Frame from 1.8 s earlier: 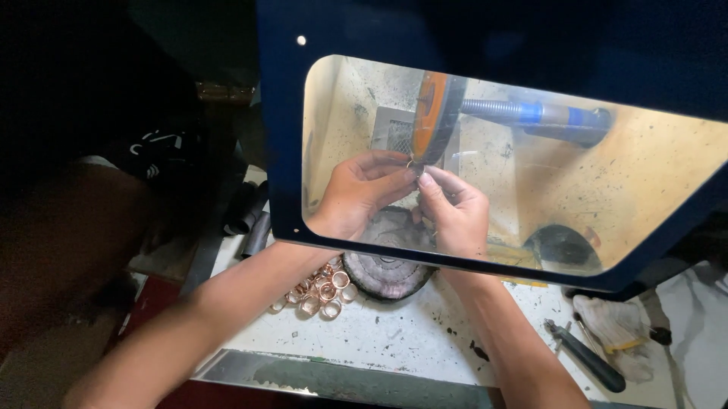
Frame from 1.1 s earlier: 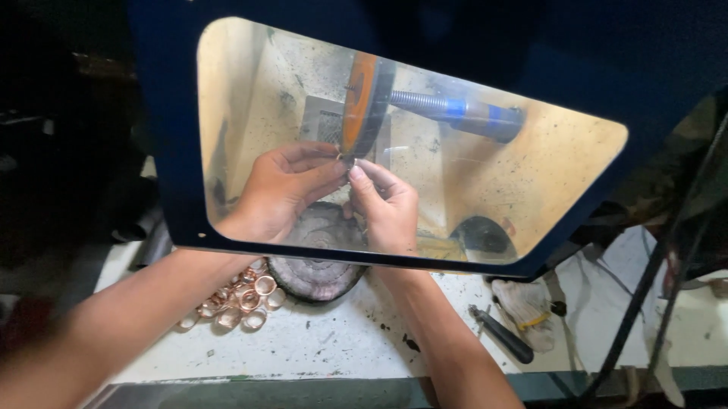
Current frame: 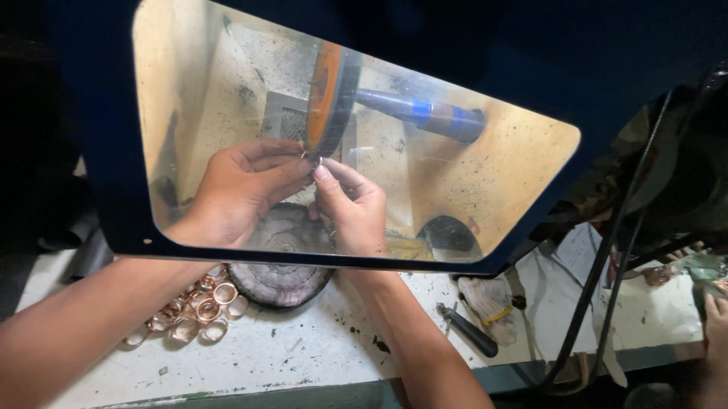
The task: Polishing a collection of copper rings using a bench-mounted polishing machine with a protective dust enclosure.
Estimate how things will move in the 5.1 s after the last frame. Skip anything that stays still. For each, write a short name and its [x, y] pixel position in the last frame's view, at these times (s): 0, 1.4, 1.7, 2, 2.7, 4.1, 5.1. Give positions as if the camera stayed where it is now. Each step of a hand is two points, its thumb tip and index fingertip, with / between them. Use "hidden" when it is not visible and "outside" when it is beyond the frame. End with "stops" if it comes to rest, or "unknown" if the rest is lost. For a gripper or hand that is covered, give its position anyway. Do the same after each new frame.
copper ring: [311, 158] [306, 157] [310, 167] [310, 166] [308, 163] [295, 165] [293, 169]
dark gray buffing wheel: [281, 259] [281, 259] [281, 259] [281, 259] [281, 259] [279, 256] [438, 339]
left hand: [315, 167]/[303, 151] [310, 163]/[302, 152] [310, 169]/[304, 160] [308, 169]/[300, 156] [308, 157]/[278, 131] [290, 160]/[276, 141] [297, 169]/[289, 151]
right hand: [319, 174]/[316, 161] [319, 166]/[305, 155] [316, 174]/[314, 158] [316, 167]/[310, 156] [308, 169]/[307, 163] [287, 321]/[300, 214] [444, 310]/[432, 286]

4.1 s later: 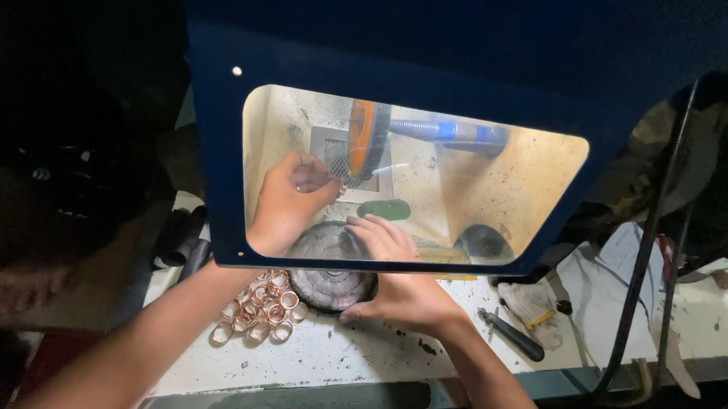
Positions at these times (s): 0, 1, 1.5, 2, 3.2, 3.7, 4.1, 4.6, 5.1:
copper ring: [341, 190] [340, 193] [342, 196] [342, 196] [334, 179] [330, 175] [335, 178] [344, 182] [351, 185]
dark gray buffing wheel: [332, 268] [483, 344] hidden hidden hidden hidden hidden hidden hidden
green polishing compound bar: [383, 210] [383, 210] [383, 210] [383, 210] [350, 206] [346, 210] [360, 205] [375, 211] hidden
left hand: [337, 186]/[325, 171] [344, 193]/[336, 179] [344, 196]/[338, 179] [343, 200]/[344, 186] [327, 180]/[331, 165] [324, 178]/[326, 162] [333, 181]/[332, 166] [343, 180]/[335, 171] [351, 179]/[329, 164]
right hand: [343, 325]/[348, 232] [486, 314]/[473, 292] unknown

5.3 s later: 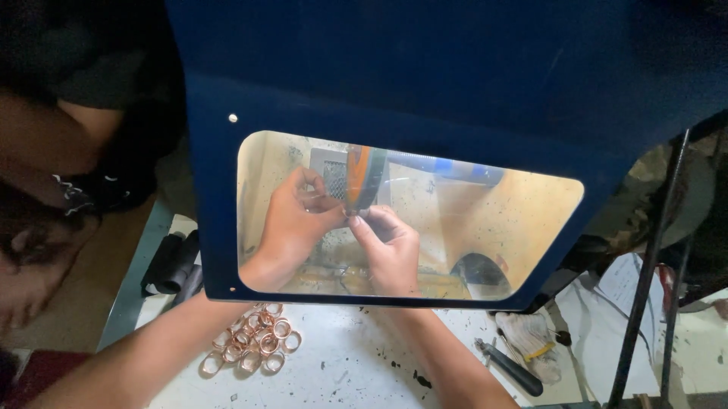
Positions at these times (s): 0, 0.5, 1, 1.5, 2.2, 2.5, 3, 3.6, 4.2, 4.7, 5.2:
copper ring: [349, 212] [349, 214] [348, 213] [359, 217] [353, 214] [350, 212] [346, 214] [357, 234] [355, 218] stops
left hand: [347, 208]/[326, 190] [350, 203]/[326, 193] [350, 207]/[332, 196] [347, 218]/[330, 199] [350, 210]/[331, 198] [353, 208]/[332, 198] [351, 204]/[327, 197] [349, 236]/[333, 229] [346, 219]/[326, 215] [347, 212]/[329, 209] [352, 210]/[330, 208]
right hand: [350, 218]/[351, 211] [344, 211]/[345, 207] [343, 210]/[343, 210] [352, 223]/[351, 221] [350, 219]/[354, 213] [349, 216]/[350, 211] [341, 209]/[341, 209] [352, 239]/[353, 242] [350, 226]/[356, 225] [352, 221]/[353, 215] [351, 217]/[351, 213]

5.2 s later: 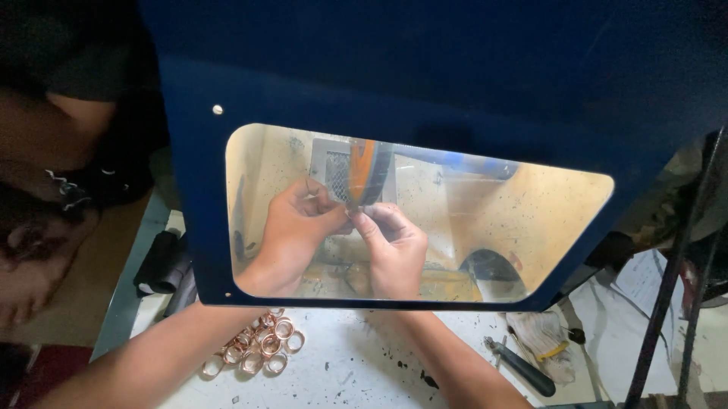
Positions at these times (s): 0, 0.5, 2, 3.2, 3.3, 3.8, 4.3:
left hand: [354, 206]/[331, 203] [351, 208]/[332, 203] [348, 219]/[325, 193] [354, 227]/[327, 219] [355, 225]/[327, 218] [349, 212]/[321, 187] [343, 211]/[315, 186]

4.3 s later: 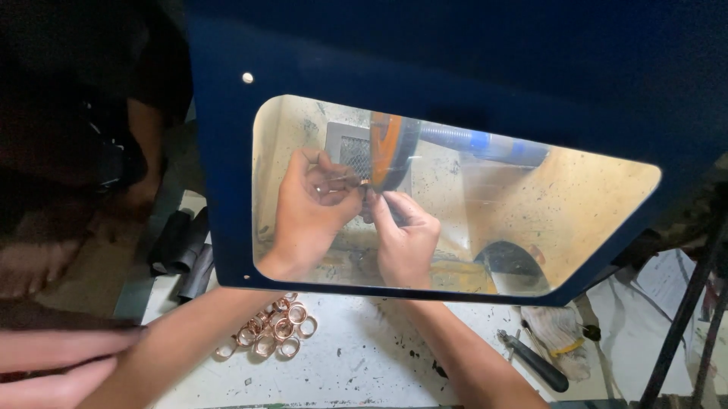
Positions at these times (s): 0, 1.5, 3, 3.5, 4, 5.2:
copper ring: [366, 185] [386, 201] [395, 199] [411, 191] [400, 199] [398, 201]
pile of copper rings: [273, 329] [273, 329] [270, 349] [267, 355] hidden [307, 333]
left hand: [361, 195]/[332, 167] [380, 274]/[382, 236] [371, 311]/[384, 305] [365, 347]/[372, 318] [341, 357]/[347, 310] [322, 373]/[337, 323]
right hand: [372, 193]/[365, 190] [390, 208]/[393, 199] [400, 204]/[396, 202] [416, 193]/[410, 190] [407, 200]/[403, 200] [405, 201]/[402, 199]

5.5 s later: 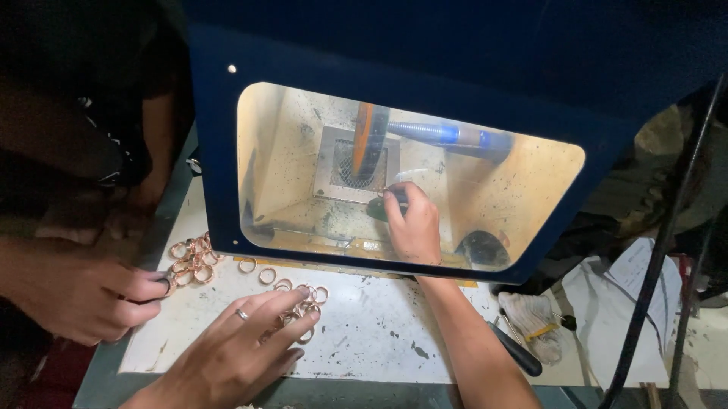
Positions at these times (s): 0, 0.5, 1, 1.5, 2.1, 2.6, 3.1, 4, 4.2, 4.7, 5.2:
copper ring: [383, 192] [381, 190] [379, 194] [378, 194] [359, 184] [356, 177] [353, 175] [356, 191] [357, 184] [352, 178] [351, 176]
pile of copper rings: [296, 310] [310, 315] [344, 282] [348, 281] [327, 287] stops
left hand: [298, 350]/[314, 314] [329, 342]/[334, 285] [347, 305]/[357, 291] [355, 301]/[366, 288] [351, 190]/[348, 176] [353, 179]/[351, 170] [348, 177]/[347, 170] [357, 192]/[342, 175] [351, 189]/[331, 171] [350, 181]/[323, 169] [350, 178]/[320, 170]
right hand: [389, 192]/[388, 192] [387, 191]/[388, 191] [385, 192]/[384, 192] [383, 191]/[384, 187] [363, 188]/[363, 182] [364, 182]/[361, 174] [362, 181]/[363, 173] [358, 194]/[358, 185] [359, 190]/[360, 181] [357, 186]/[357, 174] [354, 183]/[353, 173]

